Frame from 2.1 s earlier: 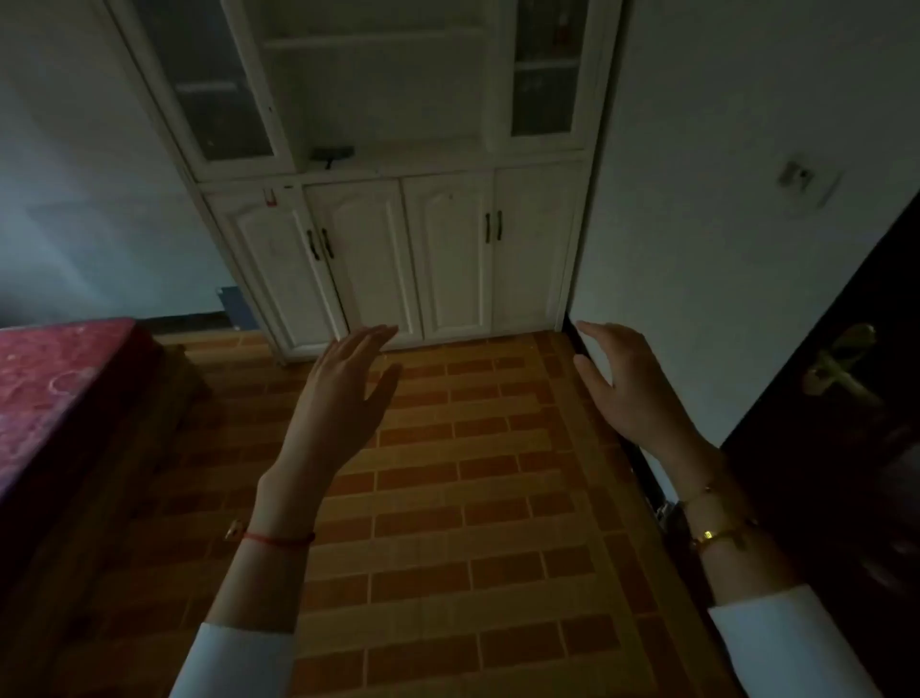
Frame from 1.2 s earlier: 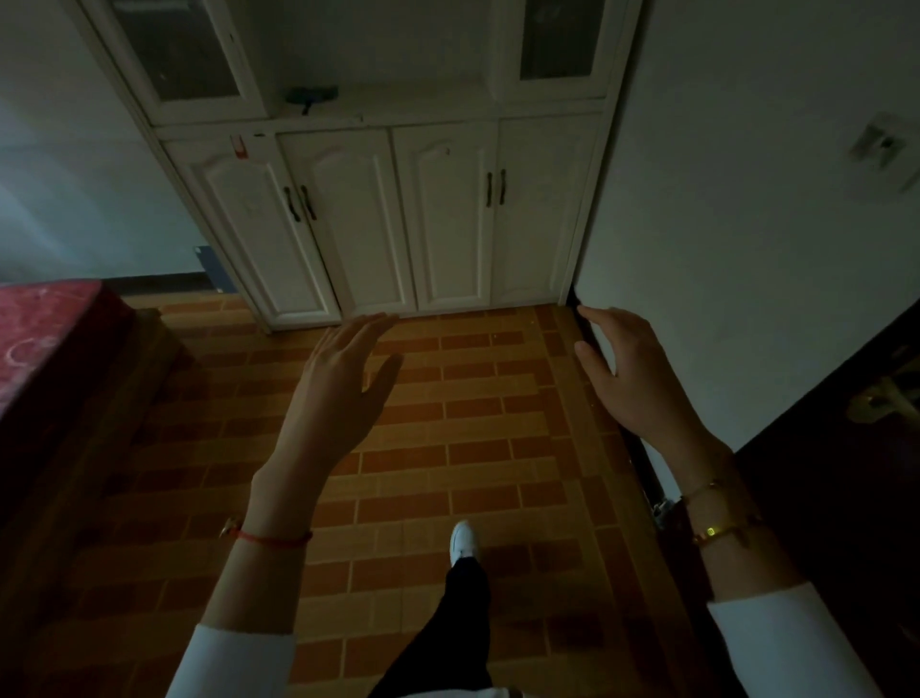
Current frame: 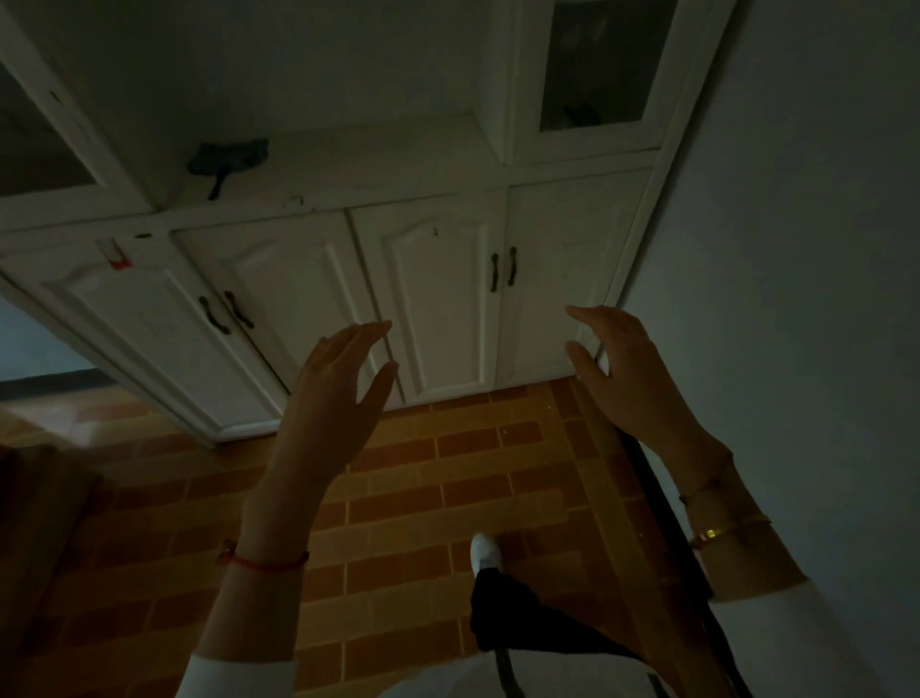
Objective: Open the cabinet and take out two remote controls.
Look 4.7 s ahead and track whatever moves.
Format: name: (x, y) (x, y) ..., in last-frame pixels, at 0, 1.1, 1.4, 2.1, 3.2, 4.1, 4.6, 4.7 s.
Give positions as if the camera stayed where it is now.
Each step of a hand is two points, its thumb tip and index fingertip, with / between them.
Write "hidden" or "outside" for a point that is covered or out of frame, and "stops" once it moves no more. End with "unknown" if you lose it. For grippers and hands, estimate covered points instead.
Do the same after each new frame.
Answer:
white glass-paneled cabinet door: (604, 69) (604, 69) (604, 69) (604, 69) outside outside outside outside
left hand: (391, 365)/(385, 323) (428, 83)/(431, 63) (458, 36)/(463, 9) outside outside outside outside outside
right hand: (570, 344)/(570, 306) (507, 91)/(513, 70) (524, 41)/(533, 18) outside outside outside outside outside

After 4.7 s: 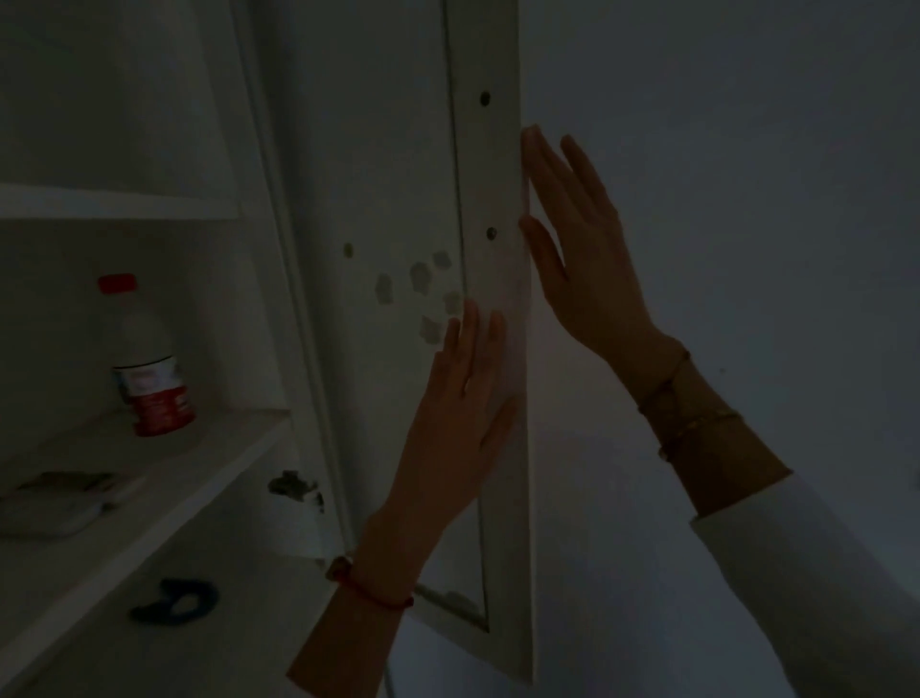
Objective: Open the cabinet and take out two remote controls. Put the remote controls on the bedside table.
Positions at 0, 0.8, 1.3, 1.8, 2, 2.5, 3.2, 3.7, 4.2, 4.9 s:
white glass-paneled cabinet door: (402, 317) (449, 276) (498, 292) (498, 292) (498, 292) (498, 292) (498, 292) (498, 292) (498, 292) hidden
white remote with display screen: (46, 512) (46, 512) (46, 512) (46, 512) (46, 512) (37, 502) (33, 501) (70, 520) outside outside
white remote with many buttons: (93, 485) (93, 485) (93, 485) (93, 485) (93, 485) (85, 474) (76, 477) (124, 485) (278, 653) outside
left hand: (517, 394)/(492, 320) (532, 353)/(520, 302) (492, 361)/(471, 315) (321, 446)/(270, 408) (219, 492)/(158, 456) (54, 491)/(16, 525) (58, 485)/(4, 507) (126, 517)/(83, 521) (346, 690)/outside outside
right hand: (533, 211)/(540, 146) (552, 217)/(555, 169) (521, 237)/(516, 194) (361, 333)/(340, 298) (286, 378)/(263, 355) (111, 453)/(145, 459) (89, 472)/(111, 470) (146, 469)/(137, 464) (328, 626)/(299, 617) outside

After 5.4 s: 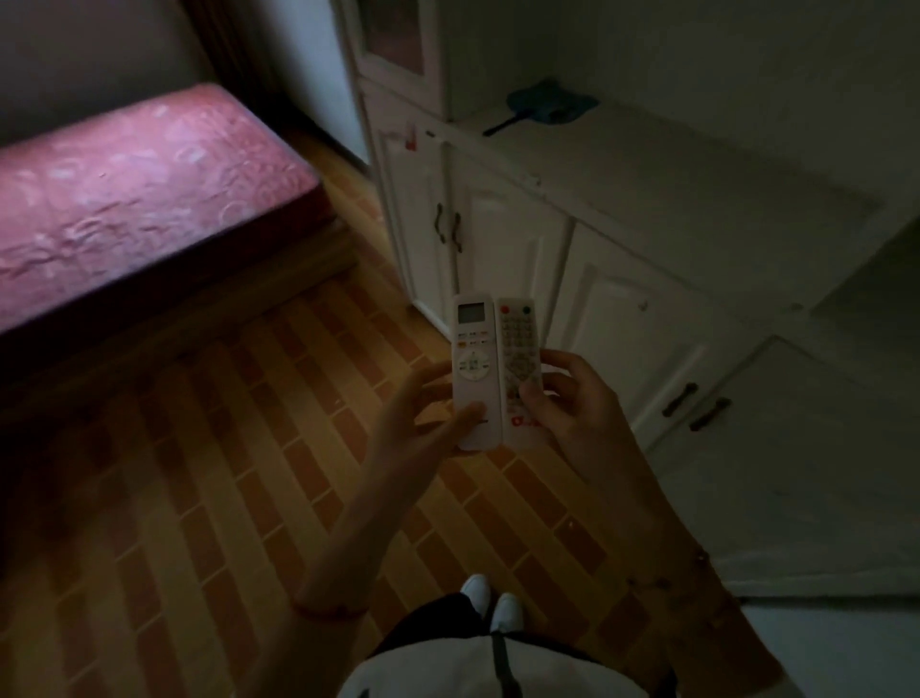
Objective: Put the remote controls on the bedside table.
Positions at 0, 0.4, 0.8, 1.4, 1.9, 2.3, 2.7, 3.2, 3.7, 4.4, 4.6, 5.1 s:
white remote with display screen: (476, 370) (336, 376) (140, 353) outside outside outside outside outside outside outside outside outside
white remote with many buttons: (519, 370) (383, 364) (196, 337) outside outside outside outside outside outside outside outside outside
left hand: (479, 408)/(464, 367) (348, 409)/(326, 375) (153, 371)/(124, 354) outside outside outside outside outside outside outside outside outside
right hand: (524, 379)/(529, 352) (379, 371)/(380, 346) (185, 338)/(186, 318) outside outside outside outside outside outside outside outside outside

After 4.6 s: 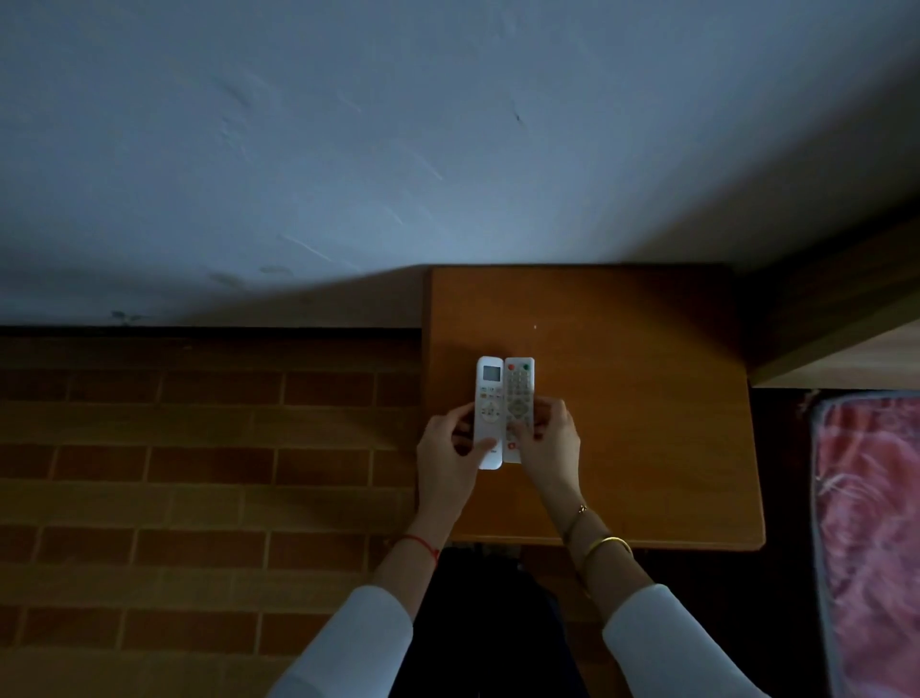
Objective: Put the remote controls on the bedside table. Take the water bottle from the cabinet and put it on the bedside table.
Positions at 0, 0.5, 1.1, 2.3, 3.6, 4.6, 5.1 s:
white remote with display screen: (489, 412) (490, 415) (503, 560) hidden hidden hidden hidden
white remote with many buttons: (519, 409) (521, 416) (559, 568) hidden hidden hidden hidden
left hand: (495, 440)/(474, 406) (495, 453)/(474, 416) (298, 593)/(274, 462) unknown
right hand: (519, 422)/(533, 407) (521, 443)/(535, 414) (580, 496)/(597, 377) unknown

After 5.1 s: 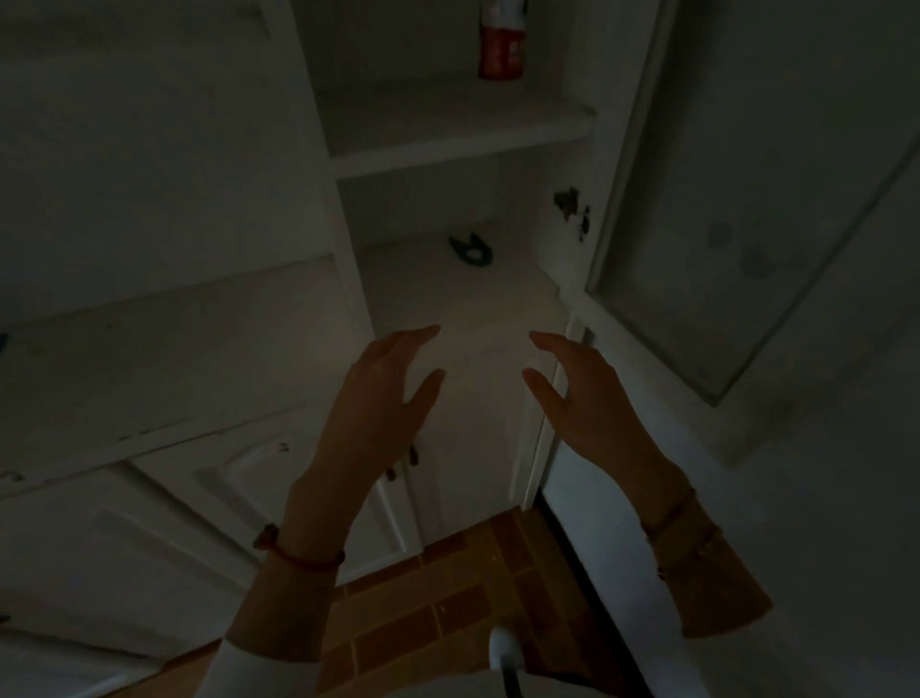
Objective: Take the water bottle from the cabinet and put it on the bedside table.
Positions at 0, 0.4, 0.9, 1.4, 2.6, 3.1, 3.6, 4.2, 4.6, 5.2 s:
water bottle with red cap: (503, 22) (503, 22) (503, 22) outside (433, 134) (396, 405) outside hidden hidden hidden
left hand: (439, 371)/(434, 326) (481, 195)/(473, 151) (498, 70)/(471, 39) (503, 74)/(482, 59) (432, 254)/(413, 219) (433, 521)/(399, 480) outside unknown
right hand: (525, 369)/(532, 328) (542, 190)/(543, 154) outside outside (467, 69)/(452, 45) (426, 366)/(390, 329) outside unknown

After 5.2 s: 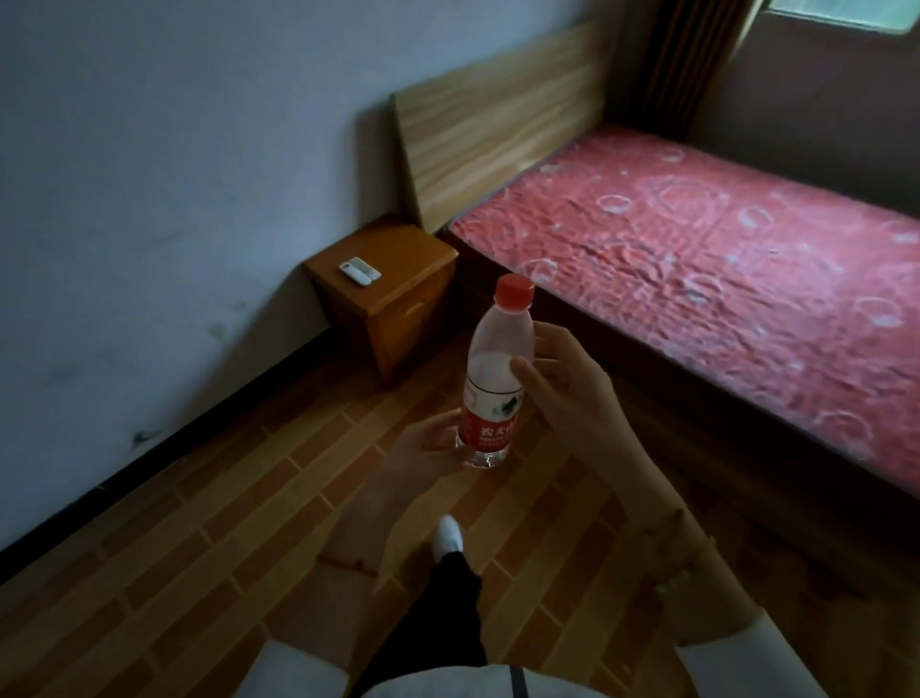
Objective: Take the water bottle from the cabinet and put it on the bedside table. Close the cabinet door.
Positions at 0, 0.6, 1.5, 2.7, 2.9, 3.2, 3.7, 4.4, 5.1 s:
water bottle with red cap: (497, 374) (436, 158) (371, 123) (370, 219) stops
left hand: (476, 457)/(483, 422) (440, 229)/(433, 217) (378, 166)/(373, 175) (378, 252)/(375, 252) (379, 251)/(372, 251) (370, 238)/(361, 235) (343, 169)/(331, 163) (324, 156)/(304, 149) (290, 253)/(259, 263)
right hand: (514, 357)/(519, 323) (444, 147)/(447, 135) (371, 119)/(372, 112) (374, 221)/(372, 213) (379, 228)/(376, 216) (391, 218)/(388, 207) (385, 151)/(379, 144) (363, 134)/(351, 125) (273, 189)/(247, 203)

